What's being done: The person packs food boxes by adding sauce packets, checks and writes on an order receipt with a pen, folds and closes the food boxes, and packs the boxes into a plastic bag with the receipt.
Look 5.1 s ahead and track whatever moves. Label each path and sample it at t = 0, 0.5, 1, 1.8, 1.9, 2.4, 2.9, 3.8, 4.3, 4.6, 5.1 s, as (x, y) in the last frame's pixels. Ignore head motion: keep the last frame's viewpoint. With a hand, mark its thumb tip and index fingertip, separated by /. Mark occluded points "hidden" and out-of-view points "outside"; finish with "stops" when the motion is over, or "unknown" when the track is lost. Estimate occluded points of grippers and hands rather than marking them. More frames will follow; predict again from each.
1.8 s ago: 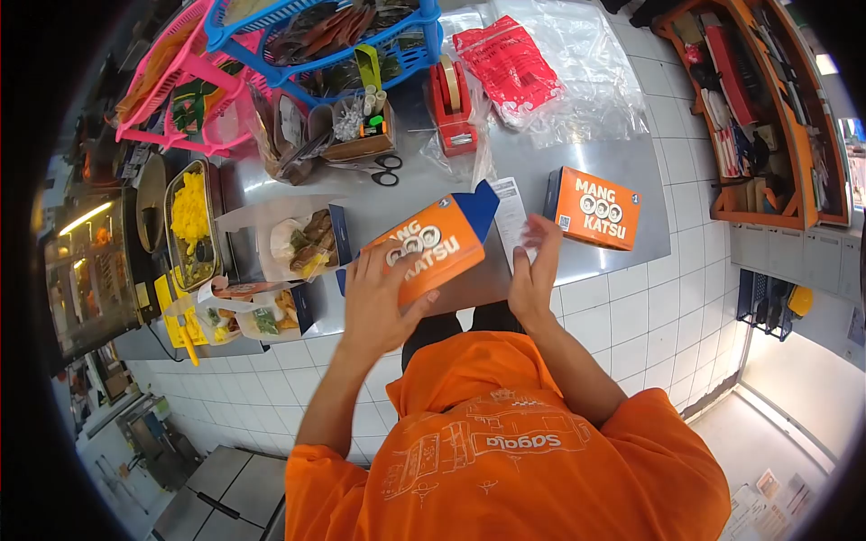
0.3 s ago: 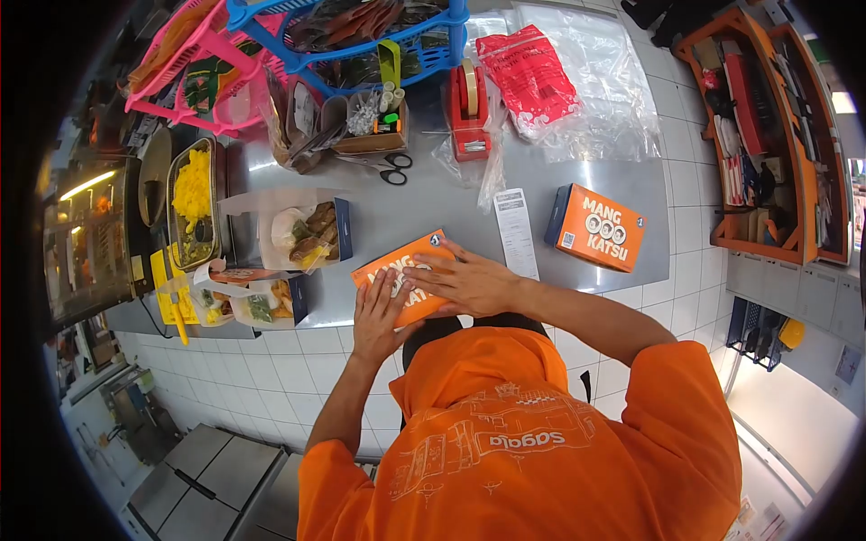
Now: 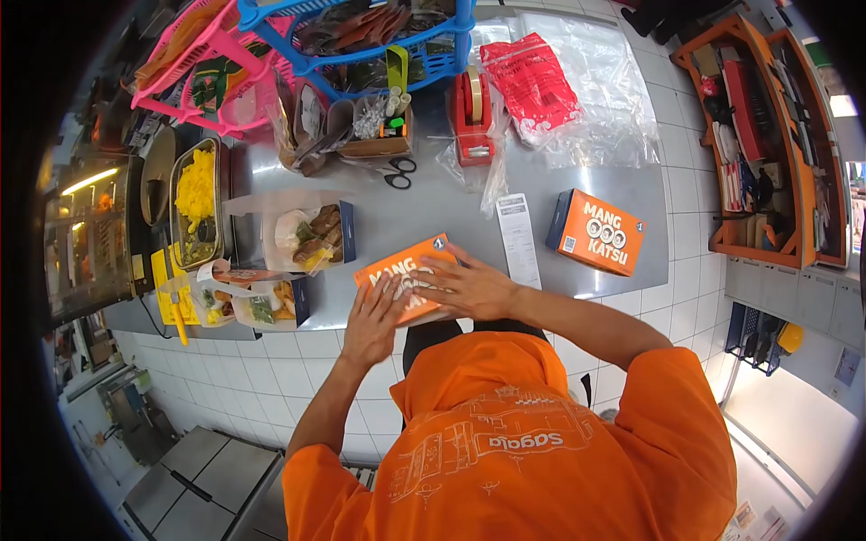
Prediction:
orange Mang Katsu food box: (409, 280) (529, 267) (602, 238) stops
orange Mang Katsu food box: (307, 234) (307, 234) (307, 234) (385, 231) (390, 237) (408, 252) (415, 262) (407, 261) (403, 253) (396, 261) (417, 249)
left hand: (396, 319)/(405, 287) (513, 297)/(518, 225) (430, 320)/(413, 284) (372, 271)/(365, 245) (367, 265)/(353, 242) (351, 264)/(349, 258) (369, 275)/(341, 255) (403, 292)/(386, 250) (375, 293)/(388, 265) (385, 303)/(356, 259) (407, 289)/(395, 217)
right hand: (440, 313)/(413, 290) (567, 252)/(587, 211) (619, 236)/(642, 221) (436, 225)/(456, 182) (415, 244)/(430, 197) (426, 236)/(439, 219) (446, 238)/(446, 219) (426, 295)/(393, 272) (430, 277)/(400, 264) (419, 281)/(405, 242) (450, 285)/(459, 243)

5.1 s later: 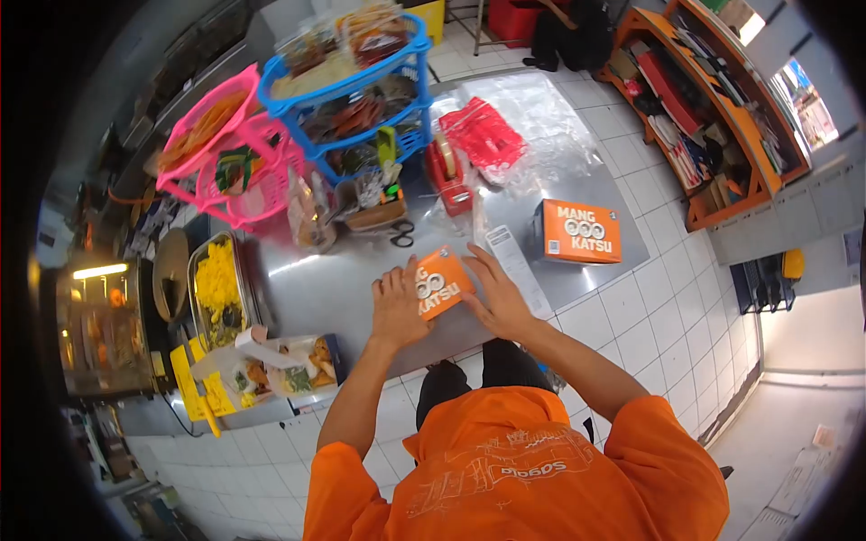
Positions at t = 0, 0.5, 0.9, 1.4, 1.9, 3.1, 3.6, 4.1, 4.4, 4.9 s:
orange Mang Katsu food box: (536, 235) hidden hidden hidden (433, 313) (394, 311) stops
orange Mang Katsu food box: (579, 231) (587, 252) (592, 269) (525, 236) (421, 308) (391, 312) stops
orange Mang Katsu food box: (433, 285) (606, 226) (595, 234) (585, 219) (439, 272) (422, 288) stops
orange Mang Katsu food box: (309, 368) (309, 368) (309, 368) (309, 368) (309, 368) (309, 368) (309, 368) (309, 359) (322, 349) (332, 350)
curled white paper receipt: (260, 346) (260, 346) (260, 346) (260, 346) (260, 346) (290, 328) (280, 234) (274, 246) stops
left hand: (432, 322)/(410, 260) (595, 256)/(606, 197) (578, 217)/(552, 216) (564, 230)/(512, 219) (392, 300)/(382, 302) (313, 405)/(324, 401) (345, 384)/(350, 376) (295, 392)/(269, 385) (301, 381)/(271, 381) (295, 378)/(283, 373)
right hand: (469, 293)/(467, 257) (653, 222)/(643, 217) (637, 218)/(610, 221) (641, 189)/(602, 194) (473, 230)/(461, 233) (283, 379)/(272, 364) (255, 296)/(249, 270) (327, 377)/(306, 351) (324, 346)/(323, 311) (332, 339)/(337, 317)

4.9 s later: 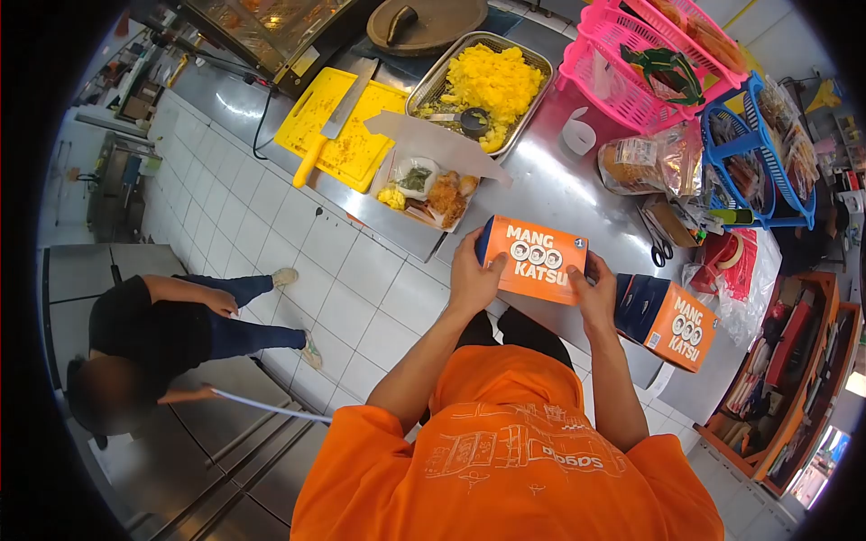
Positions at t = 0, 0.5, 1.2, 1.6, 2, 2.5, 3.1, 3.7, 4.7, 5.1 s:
orange Mang Katsu food box: (534, 260) (527, 275) (533, 275) (526, 270) (527, 265) (547, 254) (581, 228) stops
orange Mang Katsu food box: (426, 191) (426, 191) (426, 191) (426, 191) (426, 191) (426, 191) (425, 188) (442, 226) (467, 250) (467, 252)
left hand: (504, 255)/(484, 230) (491, 270)/(481, 257) (527, 277)/(489, 239) (499, 302)/(518, 266) (489, 287)/(521, 269) (517, 284)/(528, 236) (399, 192)/(387, 159) (413, 212)/(411, 200) (447, 272)/(468, 229) (433, 266)/(470, 244)
right hand: (571, 267)/(582, 252) (578, 273)/(578, 256) (578, 272)/(581, 255) (545, 302)/(551, 271) (539, 306)/(532, 285) (553, 293)/(546, 267) (427, 232)/(462, 196) (474, 251)/(510, 234) (492, 280)/(499, 248) (472, 294)/(469, 256)

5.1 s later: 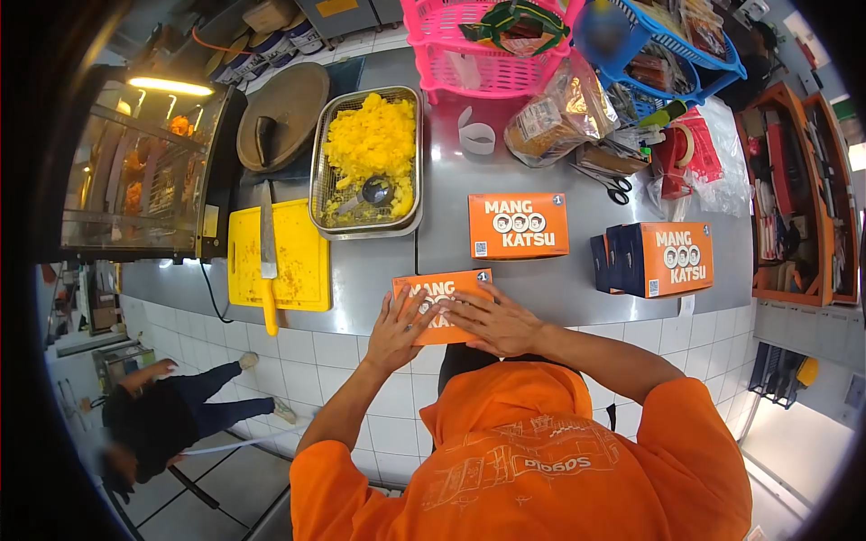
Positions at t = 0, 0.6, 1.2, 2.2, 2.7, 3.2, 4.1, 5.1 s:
orange Mang Katsu food box: (444, 307) (445, 304) (498, 280) (526, 216) (526, 216) (514, 199) (528, 215) (519, 215)
curled white paper receipt: (475, 134) (475, 134) (475, 134) (503, 156) (561, 251) (542, 301) (514, 296) (518, 292)
left hand: (423, 336)/(439, 304) (417, 335)/(432, 311) (483, 315)/(490, 240) (517, 142)/(516, 119) (511, 275)/(495, 181) (504, 244)/(494, 167) (511, 255)/(522, 190) (394, 290)/(372, 269)
right hand: (468, 346)/(444, 317) (468, 338)/(445, 320) (526, 316)/(534, 282) (570, 277)/(567, 245) (557, 252)/(553, 229) (539, 299)/(537, 289) (524, 338)/(522, 337) (516, 362)/(512, 358)

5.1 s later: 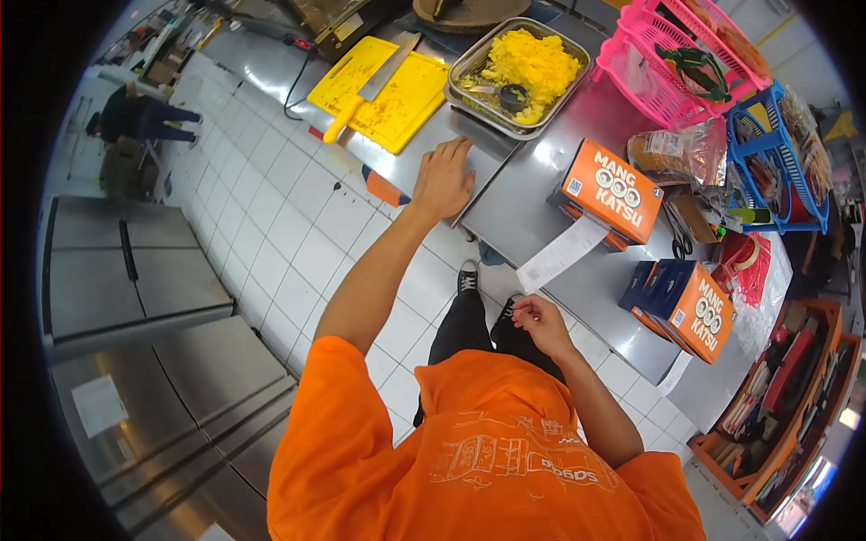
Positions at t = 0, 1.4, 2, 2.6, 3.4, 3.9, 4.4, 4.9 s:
orange Mang Katsu food box: (610, 191) (610, 191) (610, 191) (610, 191) (610, 191) (610, 191) (610, 191) (629, 188)
curled white paper receipt: (562, 254) (562, 254) (562, 254) (514, 219) (514, 210) (519, 203) (545, 233) (585, 248)
black pen: (476, 195) (470, 140) (603, 290) (521, 272) (543, 239) (524, 252) (550, 277) (596, 283)
left hand: (472, 172)/(471, 141) (442, 150)/(442, 144) (551, 228)/(549, 225) (505, 234)/(504, 207) (505, 248)/(514, 191) (504, 240)/(518, 189) (542, 238)/(556, 204) (594, 195)/(642, 147)
right hand: (518, 313)/(516, 308) (501, 291)/(507, 278) (596, 269)/(595, 269) (507, 273)/(513, 267) (519, 223)/(523, 221) (518, 242)/(521, 227) (530, 253)/(546, 250) (592, 250)/(590, 252)

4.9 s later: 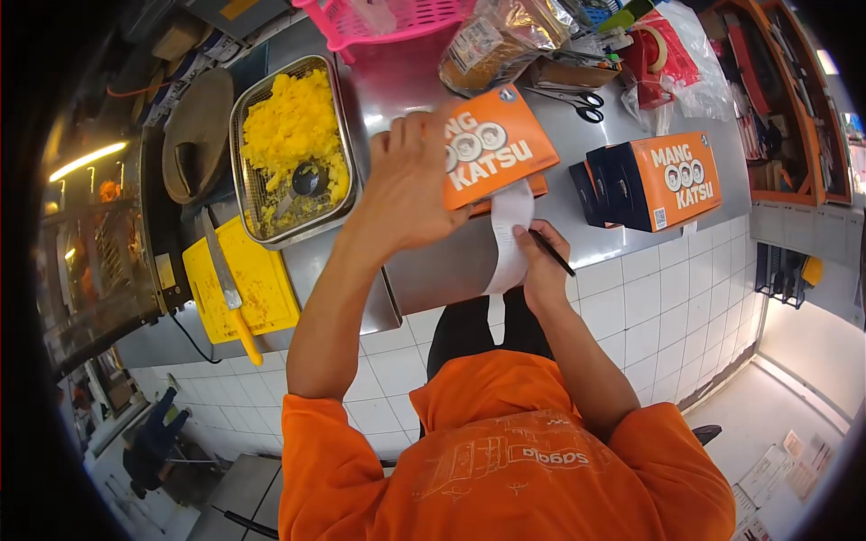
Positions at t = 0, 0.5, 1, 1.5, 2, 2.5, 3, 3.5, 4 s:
orange Mang Katsu food box: (487, 146) (506, 159) stops
white paper order receipt: (690, 229) (690, 229) (690, 229) (690, 229) (690, 229) (683, 184) (662, 183) (657, 165) (657, 165)
curled white paper receipt: (510, 237) (506, 257) (510, 246) (510, 246) (510, 246) (510, 246) (510, 246) (510, 246) hidden
black pen: (551, 252) (552, 288) (707, 253) (705, 192) (723, 201) (682, 182) (664, 196) (658, 171) (658, 171)
left hand: (463, 203)/(451, 102) (478, 204)/(487, 117) (677, 287)/(687, 263) (690, 210)/(686, 170) (692, 209)/(684, 168) (685, 262)/(687, 252) (674, 274)/(675, 262) (704, 201)/(698, 183) (725, 83)/(725, 68)
right hand: (517, 228)/(517, 228) (509, 275)/(516, 273) (713, 254)/(706, 249) (695, 191)/(695, 189) (706, 195)/(708, 196) (690, 197)/(697, 190) (669, 205)/(675, 196) (721, 118)/(718, 117) (718, 108)/(713, 94)

